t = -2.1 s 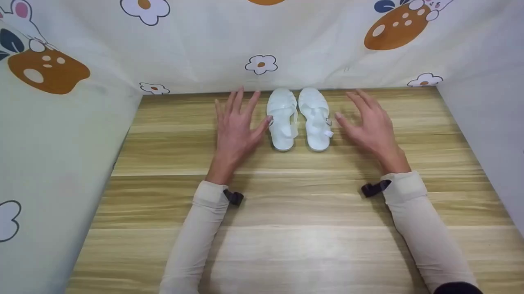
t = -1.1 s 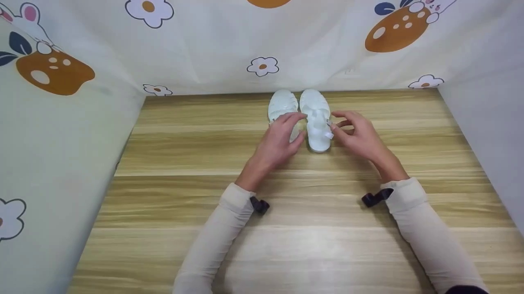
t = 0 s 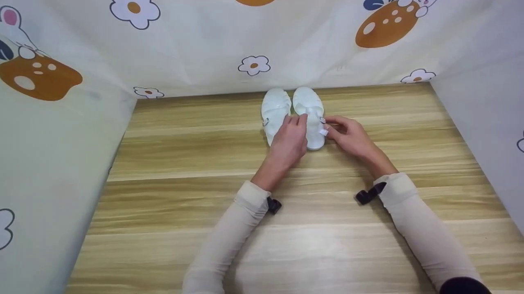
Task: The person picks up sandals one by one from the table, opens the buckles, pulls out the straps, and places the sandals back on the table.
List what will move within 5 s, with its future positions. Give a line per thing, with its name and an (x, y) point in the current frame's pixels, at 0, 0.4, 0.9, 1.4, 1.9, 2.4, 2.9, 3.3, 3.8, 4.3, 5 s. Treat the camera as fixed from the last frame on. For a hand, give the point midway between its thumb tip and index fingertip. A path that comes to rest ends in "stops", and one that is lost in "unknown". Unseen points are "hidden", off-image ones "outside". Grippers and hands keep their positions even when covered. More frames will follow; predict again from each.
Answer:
white jelly sandal: (310, 118) (311, 118) (309, 120) (312, 128) (307, 138) (309, 144) (308, 145) (311, 148) stops
left hand: (300, 128) (302, 129) (301, 131) (304, 142) (300, 154) (301, 163) (326, 151) (321, 159) stops
right hand: (319, 126) (318, 127) (317, 130) (322, 141) (320, 152) (322, 157) (325, 157) (327, 161) stops

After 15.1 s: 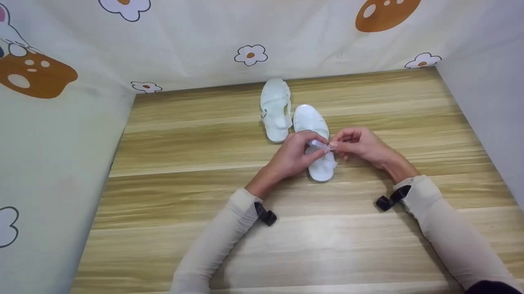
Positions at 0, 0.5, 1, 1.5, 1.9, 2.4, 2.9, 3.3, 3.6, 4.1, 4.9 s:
left hand: (324, 149) (324, 149) (324, 149) (325, 148) (324, 148) (325, 148) (325, 148) (327, 148) (327, 148) (325, 146) (318, 134)

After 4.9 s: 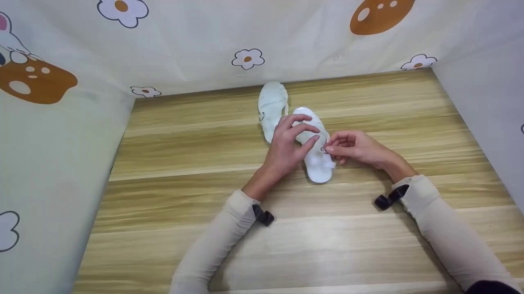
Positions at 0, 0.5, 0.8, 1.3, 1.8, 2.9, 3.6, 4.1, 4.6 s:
white jelly sandal: (313, 144) (313, 144) (313, 144) (314, 142) (315, 123) (311, 109) stops
left hand: (314, 136) (305, 143) (304, 145) (312, 142) (313, 132) (313, 116) (275, 103) (262, 111) (263, 116)
right hand: (325, 153) (325, 151) (324, 149) (322, 146) (323, 133) (322, 114) (299, 106) (281, 114) (278, 119)

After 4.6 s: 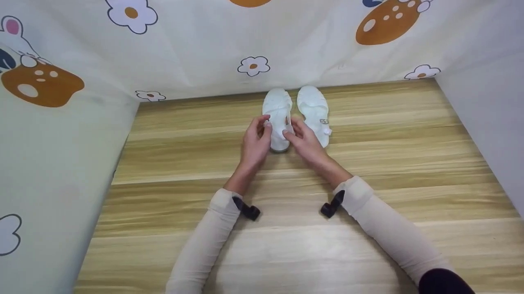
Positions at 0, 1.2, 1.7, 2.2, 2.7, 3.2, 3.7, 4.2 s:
white jelly sandal: (278, 119) (285, 129) (287, 142) (287, 151) stops
left hand: (267, 123) (274, 137) (276, 151) (276, 158) (276, 157) (275, 159) (271, 164) (270, 163)
right hand: (282, 126) (294, 145) (297, 160) (298, 163) (291, 150) (277, 160) stops

